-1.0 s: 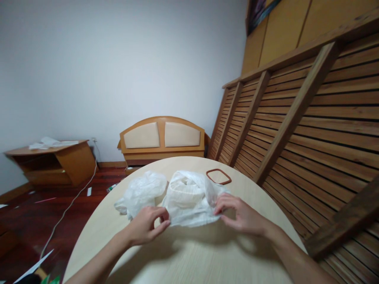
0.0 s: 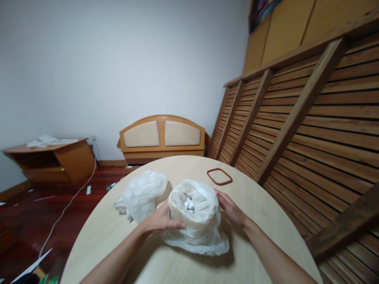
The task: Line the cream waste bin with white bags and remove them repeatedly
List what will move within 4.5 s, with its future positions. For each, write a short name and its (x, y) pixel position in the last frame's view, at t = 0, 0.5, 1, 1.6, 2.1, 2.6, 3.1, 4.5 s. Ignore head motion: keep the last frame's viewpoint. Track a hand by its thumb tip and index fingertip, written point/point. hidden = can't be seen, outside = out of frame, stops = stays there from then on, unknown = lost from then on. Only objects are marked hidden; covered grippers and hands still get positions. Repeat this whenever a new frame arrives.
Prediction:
cream waste bin: (193, 216) (196, 215) (195, 214) (200, 214) (196, 209) (194, 208) stops
brown bin rim ring: (220, 177) (220, 177) (220, 177) (220, 177) (220, 177) (220, 177) (220, 177) (197, 191)
left hand: (185, 228)/(188, 197) (185, 221)/(171, 178) (192, 230)/(174, 181) (195, 226)/(183, 189) (194, 226)/(184, 192) (193, 225)/(184, 190) (187, 220)/(176, 181) (173, 197)/(174, 182)
right hand: (217, 192)/(206, 197) (211, 196)/(207, 195) (217, 186)/(197, 189) (225, 182)/(209, 183) unknown

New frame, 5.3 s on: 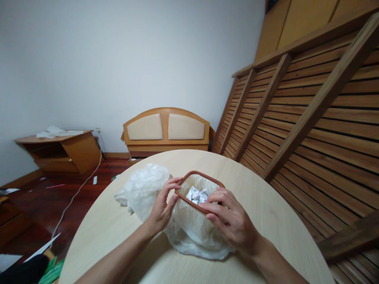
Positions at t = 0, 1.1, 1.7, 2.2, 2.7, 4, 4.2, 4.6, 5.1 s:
cream waste bin: (198, 211) (199, 210) (201, 210) (202, 209) (201, 218) (176, 159) (165, 158) (160, 158) (155, 159)
white plastic bag: (198, 219) (198, 220) (201, 219) (203, 218) (200, 228) (179, 162) (168, 162) (163, 162) (157, 162)
brown bin rim ring: (201, 192) (202, 193) (203, 192) (204, 192) (202, 202) (171, 149) (161, 149) (157, 149) (154, 149)
left hand: (176, 194)/(181, 189) (177, 196)/(185, 194) (182, 196)/(188, 196) (182, 198)/(188, 196) (178, 208)/(189, 187) (178, 157)/(168, 152) (169, 156)/(157, 151) (173, 163)/(160, 152) (190, 204)/(189, 191)
right hand: (209, 214)/(199, 206) (207, 216)/(198, 211) (205, 212)/(201, 193) (206, 215)/(207, 185) (216, 235)/(207, 185) (226, 194)/(223, 182) (225, 194)/(223, 183) (222, 196)/(220, 188) (211, 199)/(214, 187)

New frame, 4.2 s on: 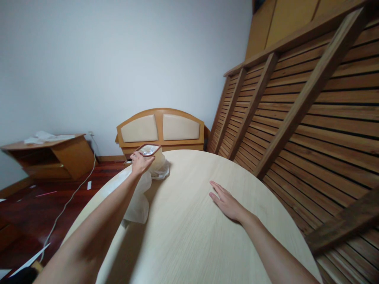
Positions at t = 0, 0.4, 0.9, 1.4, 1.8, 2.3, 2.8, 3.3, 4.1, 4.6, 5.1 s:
cream waste bin: (152, 160) (146, 161) (141, 161) (141, 161) (141, 161) (141, 161) (141, 161) (141, 161) (141, 161) (142, 161) (147, 160)
white plastic bag: (153, 163) (146, 164) (140, 165) (140, 165) (140, 165) (140, 165) (140, 165) (140, 165) (140, 165) (143, 164) (147, 164)
brown bin rim ring: (148, 151) (143, 151) (140, 151) (140, 151) (140, 151) (140, 151) (140, 151) (140, 151) (140, 151) (141, 151) (146, 152)
left hand: (155, 157)/(143, 154) (159, 165)/(145, 154) (175, 205)/(176, 192) (181, 196)/(182, 187) (181, 196)/(183, 187) (182, 196)/(183, 187) (182, 196)/(184, 187) (182, 196)/(183, 187) (163, 172)/(162, 166) (150, 167)/(146, 155) (147, 165)/(148, 157)
right hand: (209, 194)/(209, 182) (206, 195)/(206, 187) (196, 199)/(200, 187) (190, 195)/(192, 184) stops

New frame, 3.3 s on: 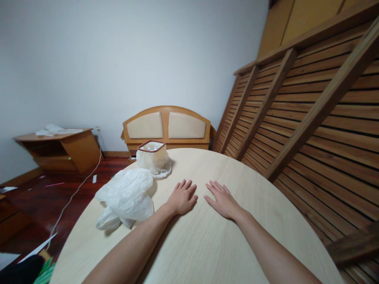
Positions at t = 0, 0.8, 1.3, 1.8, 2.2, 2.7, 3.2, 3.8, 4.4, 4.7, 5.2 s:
cream waste bin: (153, 157) (153, 157) (154, 156) (159, 156) (171, 159) (190, 166) (197, 172) (202, 179) (203, 184) (204, 189) (204, 191)
white plastic bag: (155, 161) (155, 161) (157, 159) (160, 159) (172, 163) (191, 172) (197, 178) (202, 188) (203, 193) (204, 200) (205, 202)
brown bin rim ring: (152, 147) (152, 147) (153, 146) (158, 148) (170, 151) (189, 157) (197, 162) (203, 167) (204, 170) (205, 173) (205, 174)
left hand: (197, 197)/(197, 187) (177, 170)/(175, 163) (162, 163)/(158, 150) (160, 161)/(160, 152) (167, 162)/(168, 161) (183, 168)/(185, 166) (189, 175)/(192, 174) (194, 180)/(199, 180) (202, 184)/(206, 184) (205, 185)/(209, 186) (206, 188)/(209, 191)

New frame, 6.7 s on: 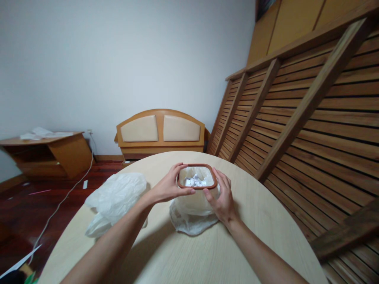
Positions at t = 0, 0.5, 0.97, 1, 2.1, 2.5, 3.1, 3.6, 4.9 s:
cream waste bin: (195, 192) (195, 193) (195, 193) (195, 193) (195, 194) (197, 198) (197, 198) (197, 199) (202, 197)
white plastic bag: (194, 203) (194, 203) (194, 203) (194, 203) (195, 204) (196, 209) (196, 209) (196, 209) (202, 207)
brown bin rim ring: (197, 177) (197, 176) (197, 176) (197, 176) (197, 177) (199, 180) (199, 179) (198, 178) (235, 174)
left hand: (195, 193)/(189, 166) (195, 192)/(189, 166) (195, 193)/(189, 166) (195, 193)/(189, 166) (196, 196)/(191, 167) (196, 200)/(194, 168) (196, 199)/(193, 166) (193, 199)/(192, 163) (200, 198)/(200, 197)
right hand: (204, 187)/(212, 168) (204, 187)/(212, 167) (204, 187)/(211, 167) (204, 187)/(211, 167) (205, 187)/(211, 168) (206, 192)/(212, 166) (208, 193)/(212, 165) (213, 195)/(214, 167) (231, 177)/(242, 175)

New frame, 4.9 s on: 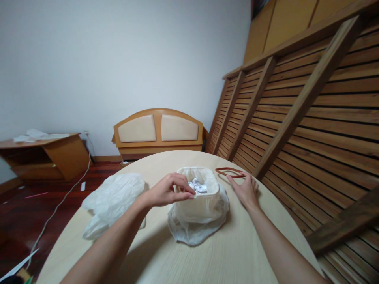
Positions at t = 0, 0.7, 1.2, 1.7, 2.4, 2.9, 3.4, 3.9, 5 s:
cream waste bin: (197, 197) (197, 195) (195, 190) (193, 186) (190, 184) (191, 183) (182, 180) stops
white plastic bag: (198, 207) (198, 205) (196, 200) (193, 196) (190, 190) (192, 188) (183, 179) (183, 176) (185, 187)
left hand: (196, 198)/(196, 197) (196, 196)/(197, 195) (195, 190)/(195, 189) (193, 185)/(193, 185) (188, 181)/(189, 180) (189, 180)/(189, 180) (176, 189)/(176, 189) (173, 172)/(173, 173) (170, 163)/(170, 165)
right hand: (228, 176)/(239, 174) (229, 183)/(242, 183) (227, 172)/(229, 169) (204, 183)/(201, 180) (193, 202)/(193, 203) (188, 215)/(190, 217) (181, 194)/(180, 196) (184, 170)/(182, 172) (181, 188)/(185, 192)

